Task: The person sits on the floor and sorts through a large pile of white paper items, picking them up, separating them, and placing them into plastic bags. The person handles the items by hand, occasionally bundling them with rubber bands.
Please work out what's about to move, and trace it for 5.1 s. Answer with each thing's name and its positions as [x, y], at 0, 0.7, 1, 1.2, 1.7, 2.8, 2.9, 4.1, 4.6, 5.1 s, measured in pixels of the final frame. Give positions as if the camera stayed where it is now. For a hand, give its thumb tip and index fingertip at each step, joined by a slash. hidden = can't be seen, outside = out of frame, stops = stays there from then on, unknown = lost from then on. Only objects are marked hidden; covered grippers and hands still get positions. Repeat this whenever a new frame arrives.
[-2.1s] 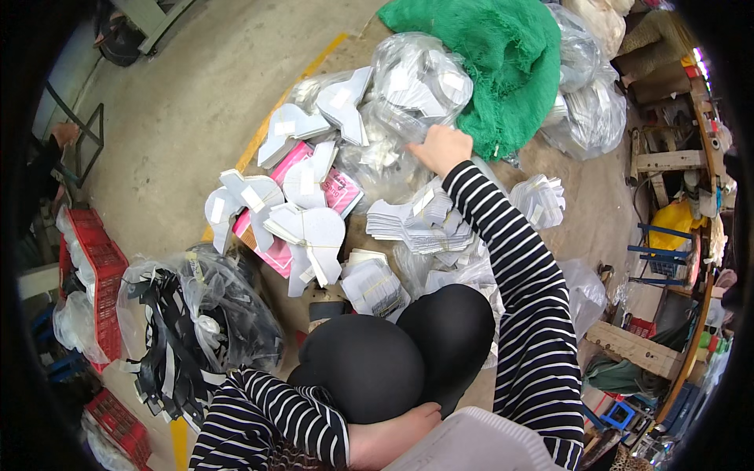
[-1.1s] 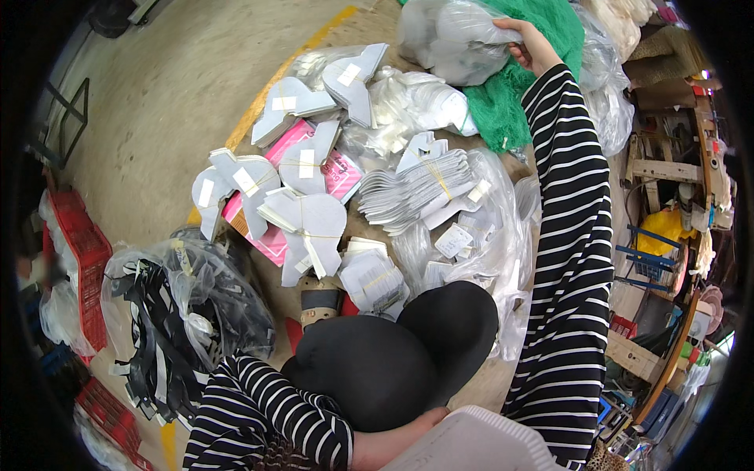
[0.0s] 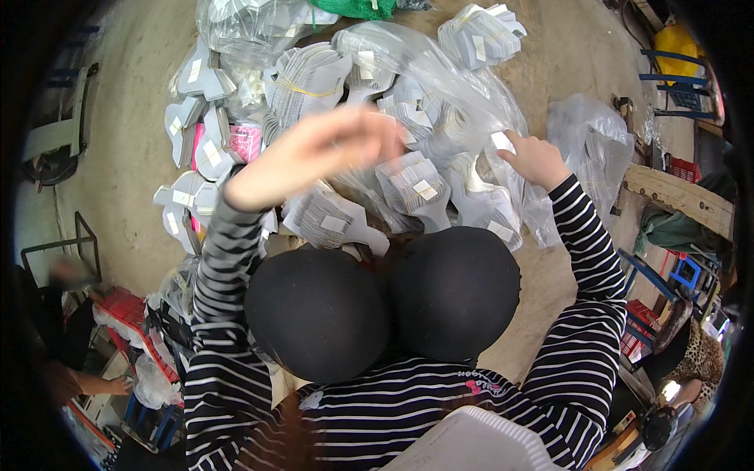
large clear plastic bag: [459, 100] [487, 96] [487, 96] [447, 81] [455, 73] stops
bundle of rounded white pieces: [236, 207] [236, 207] [236, 207] [236, 207] [236, 207] [236, 207] [236, 207] [233, 151] [230, 165] [477, 88]
left hand: [374, 151]/[399, 144] [353, 149]/[350, 140] [380, 64]/[386, 38] [331, 48]/[341, 31] [340, 68]/[368, 63] [326, 266]/[325, 264] [335, 257]/[334, 256] [341, 245]/[338, 245] [339, 247]/[337, 246] [259, 260]/[254, 245]
right hand: [499, 155]/[505, 138] [449, 106]/[455, 71] [398, 132]/[407, 80] [397, 135]/[402, 87] [437, 116]/[427, 83] [498, 223]/[483, 200] [487, 275]/[468, 252] [243, 135]/[233, 124] [235, 135]/[228, 137] [537, 46]/[499, 31]

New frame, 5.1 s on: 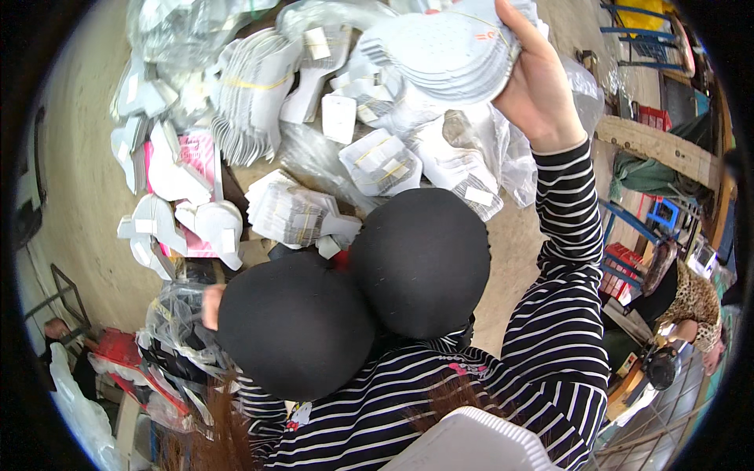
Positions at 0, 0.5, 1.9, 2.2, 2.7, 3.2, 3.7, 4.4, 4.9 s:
bundle of rounded white pieces: [442, 53] [468, 95] [424, 49] [370, 29] [266, 107] [258, 150] [268, 144] [287, 131] [287, 131]
bundle of paddle-shaped white pieces: [465, 183] [465, 183] [465, 183] [465, 183] [465, 183] [460, 173] [515, 182] stops
left hand: [233, 271]/[224, 257] [466, 160]/[507, 63] [470, 64]/[440, 12] [413, 41]/outside [278, 127]/[252, 62] [257, 196]/[268, 140] [261, 193]/[272, 144] [484, 184]/[501, 186] [483, 187]/[497, 186]
right hand: [508, 3]/outside [529, 74]/[472, 52] [521, 153]/[508, 133] [449, 185]/[455, 155] [471, 202]/[478, 187] [429, 187]/[438, 167] [517, 198]/[519, 183] [533, 194]/[536, 188] [533, 195]/[536, 191]

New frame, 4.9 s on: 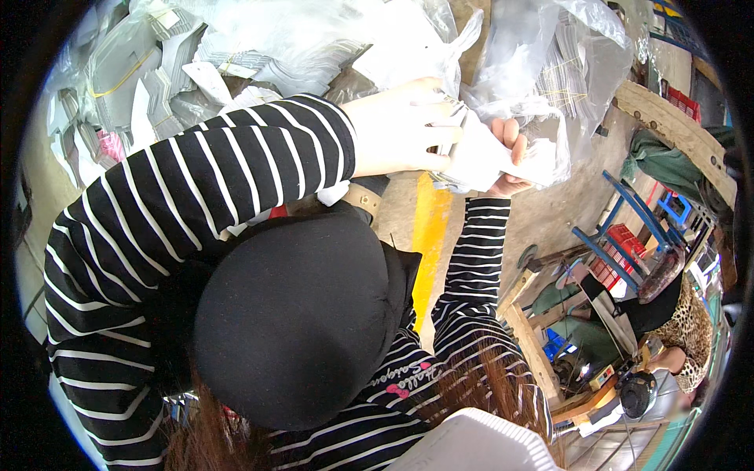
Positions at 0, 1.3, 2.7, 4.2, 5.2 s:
bundle of paddle-shaped white pieces: [485, 155] [400, 132] [400, 132] [400, 132] hidden
bundle of paddle-shaped white pieces: [272, 134] [272, 134] [248, 112] [241, 116] [269, 103]
bundle of paddle-shaped grey-white pieces: [194, 203] [194, 203] [194, 203] [194, 203] [224, 182]
left hand: [425, 158]/[448, 159] [263, 150]/[307, 109] [204, 112]/[213, 110] [197, 127]/[186, 121] [204, 221]/[197, 188]
right hand: [510, 175]/[515, 169] [327, 191]/[342, 142] [343, 169]/[315, 139] [302, 160]/[282, 132] [263, 213]/[282, 192]

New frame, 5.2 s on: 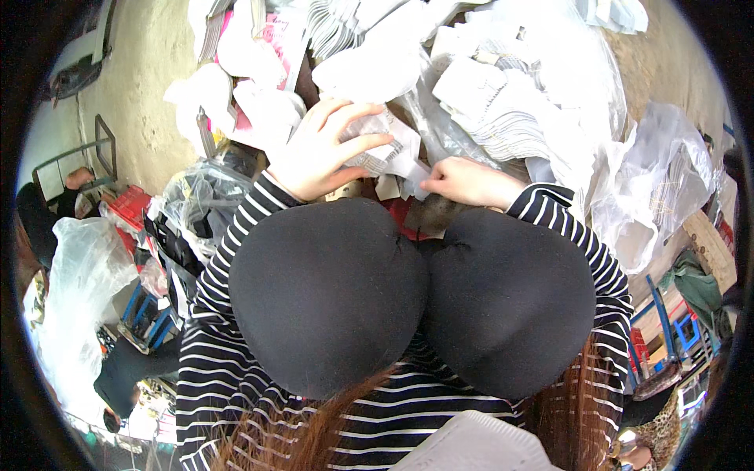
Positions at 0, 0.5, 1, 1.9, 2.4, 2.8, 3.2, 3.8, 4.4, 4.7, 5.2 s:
bundle of rounded white pieces: [371, 66] [371, 66] [371, 66] [371, 66] [371, 66] [371, 66] [371, 66] [371, 66] [355, 32] outside outside
bundle of paddle-shaped grey-white pieces: [383, 144] [357, 128] [330, 138] [288, 135] [281, 139] [290, 133] [352, 143] stops
left hand: [360, 171]/[386, 136] [402, 171]/[412, 158] [301, 142]/[295, 119] [297, 146]/[278, 142] [278, 156]/[265, 158] [293, 156]/[278, 136] [325, 173]/[336, 117] [323, 172]/[333, 118] [310, 145]/[299, 74] outside outside
right hand: [421, 192]/[435, 181] [415, 189]/[412, 177] [376, 153]/[369, 109] [340, 142]/[326, 123] [340, 133]/[318, 115] [339, 132]/[311, 104] [409, 140]/[399, 123] [402, 131]/[388, 105] [385, 59]/[392, 16] [374, 60]/outside [500, 7]/[480, 0]

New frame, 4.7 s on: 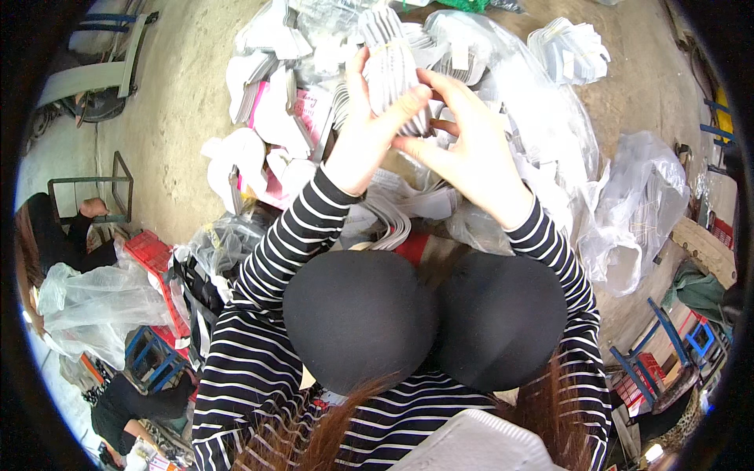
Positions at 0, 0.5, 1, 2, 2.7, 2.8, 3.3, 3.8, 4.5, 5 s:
bundle of rounded white pieces: [395, 73] [435, 87] [431, 88] [418, 100] [444, 143] stops
bundle of paddle-shaped grey-white pieces: [395, 203] [395, 203] [395, 203] [395, 203] [395, 203] [390, 199] [365, 186] [359, 183] [355, 184] [364, 194]
left hand: [422, 98]/[366, 52] [368, 90]/[372, 62] [355, 94]/[371, 65] [326, 109]/[368, 74] [367, 230]/[400, 192] [377, 226]/[404, 203] [353, 225]/[372, 215] [319, 229]/[324, 224] [307, 231]/[310, 221] [357, 211]/[374, 191]
right hand: [407, 141]/[421, 76] [494, 101]/[481, 94] [516, 99]/[492, 92] [508, 97]/[472, 91] [430, 148]/[430, 97] [426, 163]/[406, 140] [387, 196]/[381, 149] [383, 191]/[381, 149] [374, 191]/[377, 166] [381, 201]/[384, 165]

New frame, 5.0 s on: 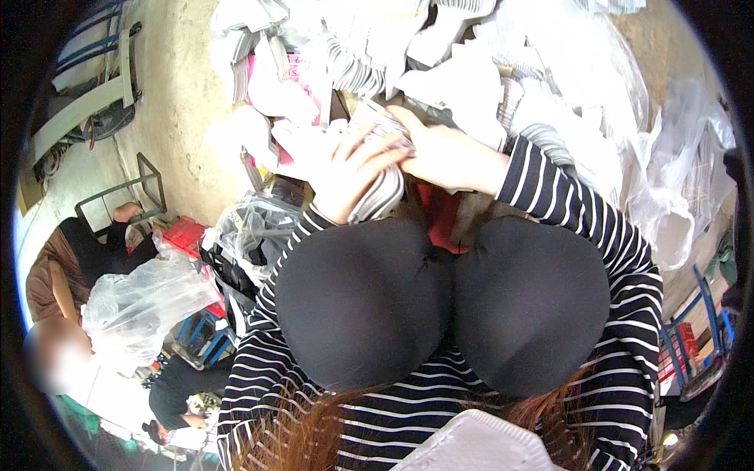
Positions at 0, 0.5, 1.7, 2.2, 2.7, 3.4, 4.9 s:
thick bundle of white pieces with yellow band: [371, 47] [371, 47] outside [386, 28] [390, 47] [393, 40] [413, 112]
bundle of paddle-shaped grey-white pieces: [371, 159] [376, 156] [398, 159] stops
labelled bundle of grey-white pieces: [454, 21] [454, 21] [454, 21] [454, 21] [454, 21] [454, 21] outside
left hand: [376, 173]/[390, 150] [375, 175]/[339, 139] [430, 68]/[392, 24] [409, 100]/[410, 78] [296, 39]/[305, 32] [284, 8]/[291, 5] [421, 19]/outside
right hand: [398, 162]/[399, 119] [422, 158]/[411, 128] [422, 54]/[443, 15] [444, 54]/[439, 61] [419, 46]/[421, 62] [416, 32]/[414, 54] outside

